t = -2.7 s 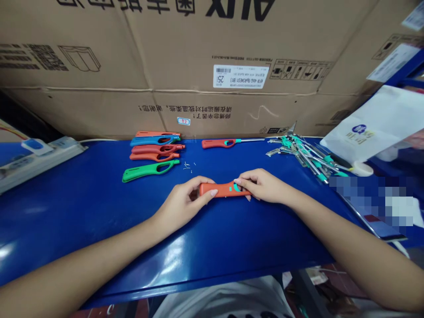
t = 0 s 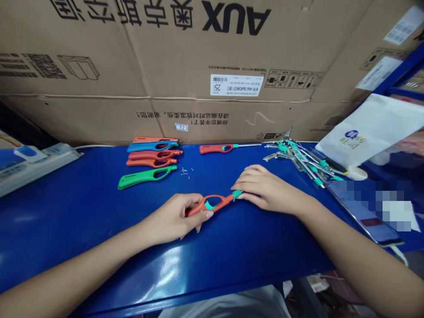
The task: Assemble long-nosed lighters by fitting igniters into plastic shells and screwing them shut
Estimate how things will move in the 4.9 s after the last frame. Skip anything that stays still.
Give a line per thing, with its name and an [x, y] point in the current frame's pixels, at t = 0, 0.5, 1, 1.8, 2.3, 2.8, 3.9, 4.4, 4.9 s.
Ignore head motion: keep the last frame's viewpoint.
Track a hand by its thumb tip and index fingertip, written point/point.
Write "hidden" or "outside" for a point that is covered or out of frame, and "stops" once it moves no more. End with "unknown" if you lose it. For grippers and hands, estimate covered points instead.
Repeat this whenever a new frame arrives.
orange long-nosed lighter: [213, 205] [212, 207] [213, 212] [222, 189] [225, 194] [230, 200] [226, 197] stops
left hand: [218, 212]/[203, 220] [215, 215]/[198, 222] [211, 221]/[198, 227] [206, 191]/[206, 190] [209, 204]/[216, 194] [211, 208]/[218, 198] [212, 214]/[212, 195] [208, 208]/[210, 193] [208, 208]/[210, 194]
right hand: [239, 196]/[232, 193] [235, 202]/[230, 200] [231, 211]/[232, 209] [241, 192]/[247, 196] [236, 198]/[227, 191] [232, 219]/[230, 194] [321, 146]/[322, 152] [325, 164]/[333, 161] [335, 152]/[338, 147]

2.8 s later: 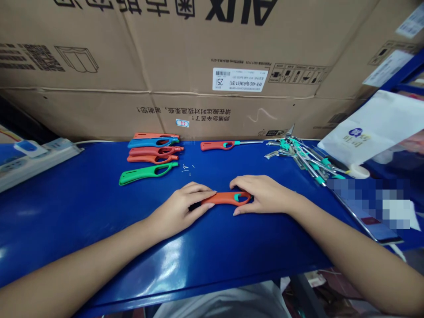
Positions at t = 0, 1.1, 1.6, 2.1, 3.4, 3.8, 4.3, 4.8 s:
orange long-nosed lighter: [231, 198] [229, 195] [231, 194] [230, 195] [223, 197] [224, 198] [228, 206] [224, 206]
black and yellow screwdriver: hidden hidden hidden [345, 147] [221, 157] [222, 157] [243, 163] [244, 170]
small silver screw: hidden hidden hidden hidden [190, 167] [192, 167] [207, 184] [208, 200]
left hand: [212, 205]/[219, 196] [213, 211]/[213, 192] [209, 205]/[211, 190] [209, 205]/[211, 191] [208, 205]/[211, 193] [208, 205]/[212, 194] [216, 221]/[219, 200] [212, 202]/[212, 203]
right hand: [233, 217]/[231, 192] [324, 144]/[324, 150] [327, 163]/[335, 160] [337, 151]/[341, 146] [222, 148]/[220, 153] [224, 147]/[223, 153] [248, 146]/[245, 156] [247, 154]/[244, 163]

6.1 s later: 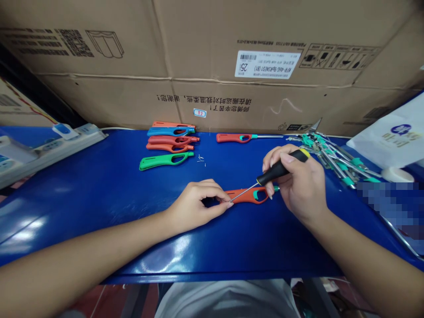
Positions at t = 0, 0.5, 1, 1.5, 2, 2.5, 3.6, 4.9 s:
orange long-nosed lighter: [248, 195] [248, 195] [248, 195] [246, 201] [245, 202] stops
black and yellow screwdriver: [276, 170] [274, 188] [275, 169] [267, 173] [264, 178] [262, 179] [263, 184] [257, 185]
small silver screw: [230, 202] [235, 216] [231, 200] [230, 205] [228, 206] [228, 206] hidden hidden
left hand: [232, 204]/[234, 205] [237, 223]/[240, 222] [235, 214]/[236, 190] [236, 221]/[241, 196] [235, 220]/[241, 197] [235, 218]/[241, 197] [231, 214]/[245, 200] [231, 216]/[242, 202]
right hand: [279, 152]/[273, 166] [266, 199]/[278, 174] [260, 177]/[282, 149] [256, 180]/[275, 145] [250, 190]/[268, 154] [248, 192]/[264, 158] [247, 188]/[262, 155] [251, 194]/[262, 158]

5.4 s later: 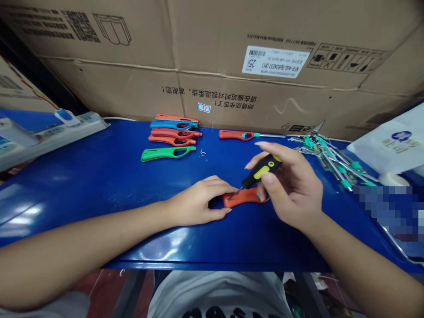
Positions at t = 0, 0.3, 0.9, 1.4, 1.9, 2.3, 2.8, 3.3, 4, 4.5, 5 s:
black and yellow screwdriver: [260, 172] [261, 180] [258, 181] [256, 183] [261, 182] [264, 171] [256, 171] [257, 184] [257, 182] [262, 184] [257, 178]
right hand: [261, 175]/[262, 142] [275, 186]/[266, 147] [258, 188]/[261, 153] [262, 193]/[256, 158] [251, 190]/[257, 160] [254, 175]/[260, 148] [264, 178]/[260, 142] [257, 194]/[262, 161] [266, 188]/[260, 161] [251, 191]/[258, 162] [266, 183]/[257, 148]

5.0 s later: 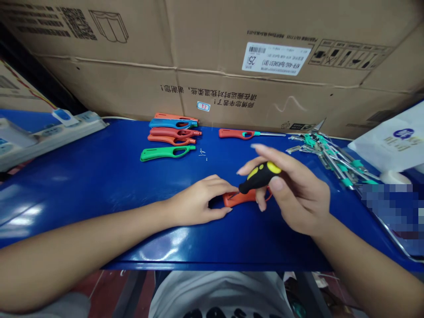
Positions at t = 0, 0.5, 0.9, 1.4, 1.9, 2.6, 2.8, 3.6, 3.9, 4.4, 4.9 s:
orange long-nosed lighter: [246, 197] [246, 198] [240, 197] [246, 196] [245, 198] [243, 198] [237, 198] [244, 196] [237, 199] [238, 198] [244, 196]
black and yellow screwdriver: [258, 178] [261, 181] [263, 189] [258, 176] [255, 183] [257, 178] [261, 189] [262, 181] [256, 186] [267, 184] [262, 178]
right hand: [267, 182]/[258, 147] [252, 191]/[254, 161] [249, 197]/[254, 166] [267, 183]/[260, 144] [258, 193]/[252, 166] [258, 192]/[249, 157] [242, 198]/[247, 168] [248, 190]/[248, 167] [246, 195]/[241, 176] [249, 189]/[247, 162] [265, 190]/[246, 154]

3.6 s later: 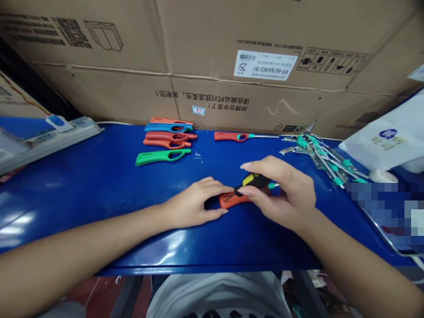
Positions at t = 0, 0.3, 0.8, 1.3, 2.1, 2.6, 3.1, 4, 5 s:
orange long-nosed lighter: [238, 198] [231, 200] [233, 200] [238, 198] [247, 194] [238, 138] [235, 132] stops
black and yellow screwdriver: [252, 182] [248, 186] [263, 184] [264, 177] [289, 156] [310, 150] [294, 159] [296, 157] [289, 149]
left hand: [226, 210]/[235, 199] [226, 210]/[234, 201] [226, 209]/[234, 201] [225, 209]/[234, 199] [230, 203]/[240, 186] [224, 143]/[231, 133] [227, 132]/[231, 130] [234, 148]/[238, 136] [165, 148]/[168, 142]
right hand: [239, 191]/[238, 169] [238, 196]/[231, 178] [240, 191]/[237, 164] [254, 191]/[235, 157] [277, 150]/[285, 148] [296, 141]/[301, 140] [279, 151]/[278, 148] [291, 164]/[287, 157] [287, 152]/[277, 148]

